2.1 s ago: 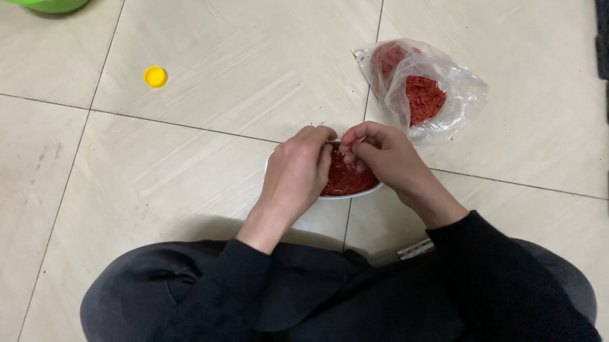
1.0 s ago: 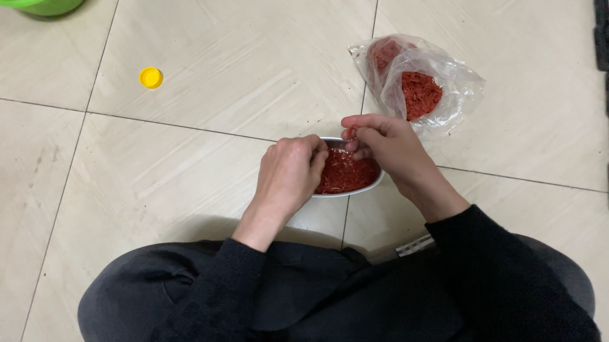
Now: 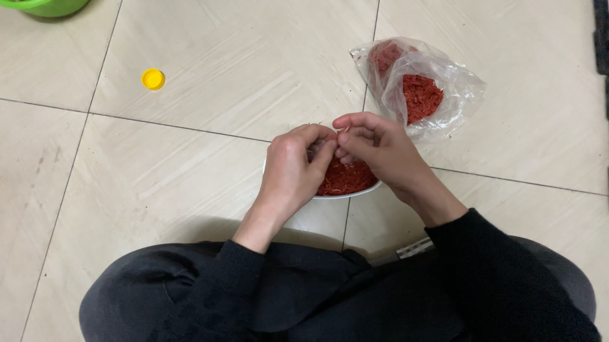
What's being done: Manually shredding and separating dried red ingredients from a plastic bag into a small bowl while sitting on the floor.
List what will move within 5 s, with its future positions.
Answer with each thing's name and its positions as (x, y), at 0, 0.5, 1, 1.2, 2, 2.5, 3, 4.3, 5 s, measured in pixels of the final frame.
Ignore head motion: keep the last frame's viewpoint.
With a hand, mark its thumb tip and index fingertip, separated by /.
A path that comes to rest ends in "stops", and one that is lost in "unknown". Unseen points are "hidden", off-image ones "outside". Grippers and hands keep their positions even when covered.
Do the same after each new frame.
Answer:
dried red shredded strands: (340, 132) (318, 126) (359, 127) (357, 128) (337, 138) (335, 137) (331, 140) (331, 126) (331, 131)
left hand: (331, 146)/(336, 142) (302, 130)/(308, 128) (329, 160)/(329, 162) (331, 162)/(333, 161) (331, 143)/(334, 141) (330, 143)/(336, 138) (324, 146)/(330, 141) (303, 131)/(308, 125) (312, 131)/(316, 126)
right hand: (340, 138)/(337, 124) (352, 154)/(344, 142) (363, 137)/(349, 124) (361, 137)/(349, 133) (345, 137)/(338, 152) (340, 138)/(335, 149) (336, 143)/(340, 144) (360, 125)/(349, 133) (349, 128)/(346, 125)

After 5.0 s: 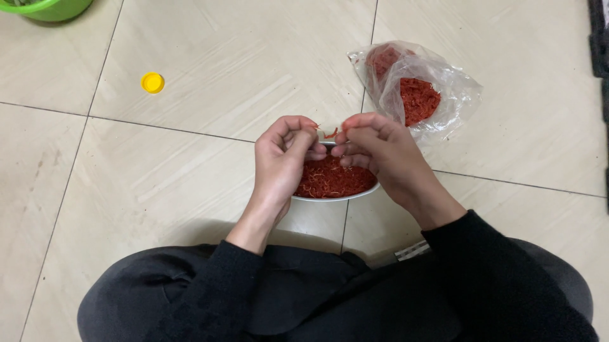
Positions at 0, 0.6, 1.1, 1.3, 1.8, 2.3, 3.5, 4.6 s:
dried red shredded strands: (331, 133) (341, 133) (335, 139) (333, 140) (332, 142) (326, 142) (338, 137) (349, 121)
left hand: (312, 133)/(316, 129) (330, 142)/(336, 137) (328, 143)/(332, 139) (328, 146)/(332, 142) (326, 148)/(329, 146) (316, 142)/(319, 141) (332, 143)/(335, 132) (298, 130)/(300, 129)
right hand: (349, 130)/(346, 127) (346, 131)/(343, 130) (339, 144)/(339, 143) (337, 145)/(337, 144) (336, 148)/(336, 146) (344, 143)/(339, 139) (344, 144)/(338, 145) (366, 131)/(360, 133)

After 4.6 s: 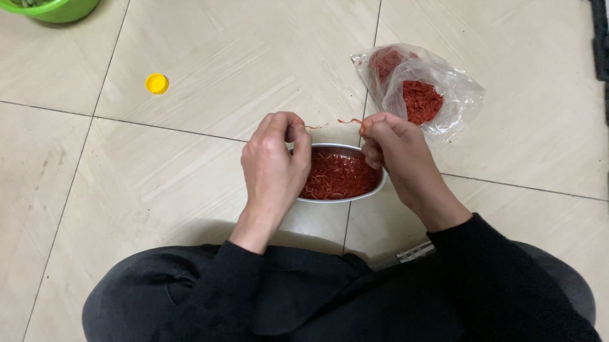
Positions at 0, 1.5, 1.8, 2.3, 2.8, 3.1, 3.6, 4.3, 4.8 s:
dried red shredded strands: (350, 122) (340, 139) (337, 143) (333, 145) (332, 150) (330, 150) (334, 152) (339, 140) (339, 139)
left hand: (299, 130)/(301, 129) (332, 150)/(329, 146) (332, 150)/(336, 145) (329, 155)/(332, 154) (329, 161)/(329, 162) (331, 156)/(327, 160) (328, 164)/(329, 165) (331, 153)/(334, 150) (332, 151)/(340, 149)
right hand: (367, 132)/(361, 134) (345, 141)/(345, 157) (342, 146)/(343, 161) (340, 153)/(339, 154) (337, 157)/(336, 167) (338, 160)/(336, 165) (338, 158)/(338, 161) (341, 143)/(339, 146) (341, 141)/(340, 143)

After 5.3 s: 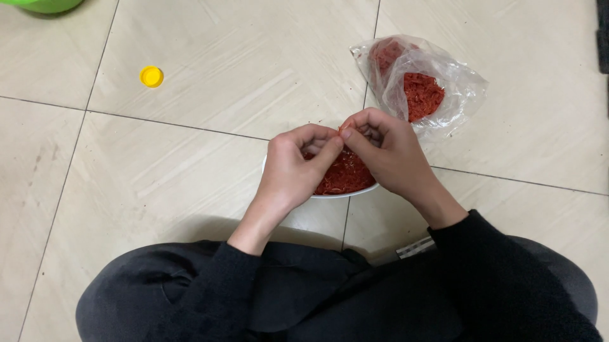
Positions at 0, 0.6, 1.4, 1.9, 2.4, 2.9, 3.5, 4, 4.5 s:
dried red shredded strands: (341, 132) (343, 140) (339, 145) (337, 146) hidden hidden hidden hidden hidden
left hand: (339, 145)/(342, 140) (334, 149)/(335, 150) (317, 153)/(320, 154) (310, 156)/(316, 158) (320, 155)/(317, 159) (324, 166)/(325, 161) (323, 164)/(322, 166) (321, 168)/(320, 170) (323, 171)/(326, 155)
right hand: (342, 134)/(342, 134) (346, 143)/(344, 149) (352, 146)/(350, 153) (353, 149)/(348, 152) (369, 130)/(353, 119) (362, 130)/(356, 114) (364, 125)/(360, 117) (362, 131)/(355, 117) (360, 132)/(352, 116)

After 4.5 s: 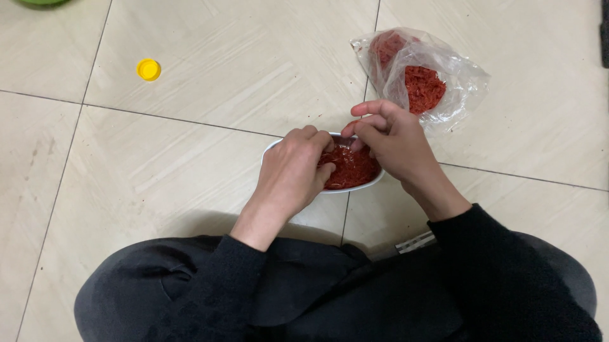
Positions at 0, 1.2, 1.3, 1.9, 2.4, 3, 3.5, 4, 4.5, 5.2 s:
dried red shredded strands: hidden (334, 129) (335, 130) (335, 132) (334, 133) (329, 136) (332, 130) (338, 136) (357, 111) (345, 120)
left hand: (322, 167)/(326, 152) (322, 133)/(328, 133) (323, 132)/(329, 131) (329, 135)/(333, 133) (333, 137)/(338, 132) (323, 141)/(333, 138) (328, 136)/(331, 136) (326, 140)/(330, 139) (309, 125)/(313, 121) (327, 153)/(332, 146)
right hand: (360, 128)/(352, 113) (341, 137)/(338, 137) (344, 137)/(340, 139) (341, 136)/(338, 140) (339, 138)/(335, 141) (329, 140)/(328, 146) (332, 140)/(337, 136) (348, 132)/(342, 128) (367, 106)/(366, 106) (353, 116)/(350, 126)

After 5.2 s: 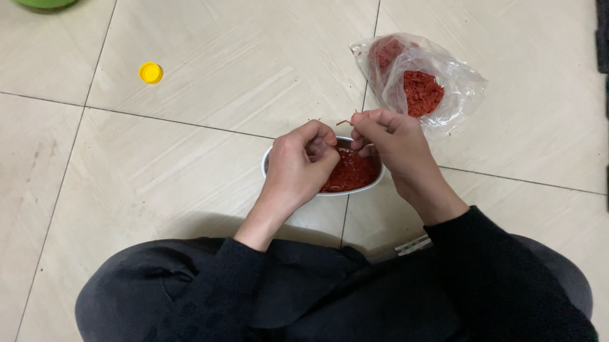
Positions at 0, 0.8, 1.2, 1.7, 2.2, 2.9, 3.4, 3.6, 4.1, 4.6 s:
dried red shredded strands: (345, 123) (334, 139) (338, 134) (339, 141) (337, 140) (333, 136) (330, 135) (333, 135) (338, 139) (332, 126)
left hand: (327, 155)/(332, 148) (321, 142)/(324, 143) (326, 138)/(329, 138) (330, 141)/(334, 141) (330, 141)/(335, 139) (328, 141)/(335, 140) (321, 137)/(326, 135) (326, 139)/(329, 139) (331, 143)/(335, 143) (310, 133)/(313, 130)
right hand: (353, 119)/(350, 128) (341, 126)/(353, 128) (340, 136)/(338, 144) (343, 142)/(339, 151) (344, 139)/(339, 148) (332, 139)/(332, 145) (338, 133)/(338, 136) (336, 134)/(335, 143) (339, 140)/(337, 147) (352, 133)/(348, 138)

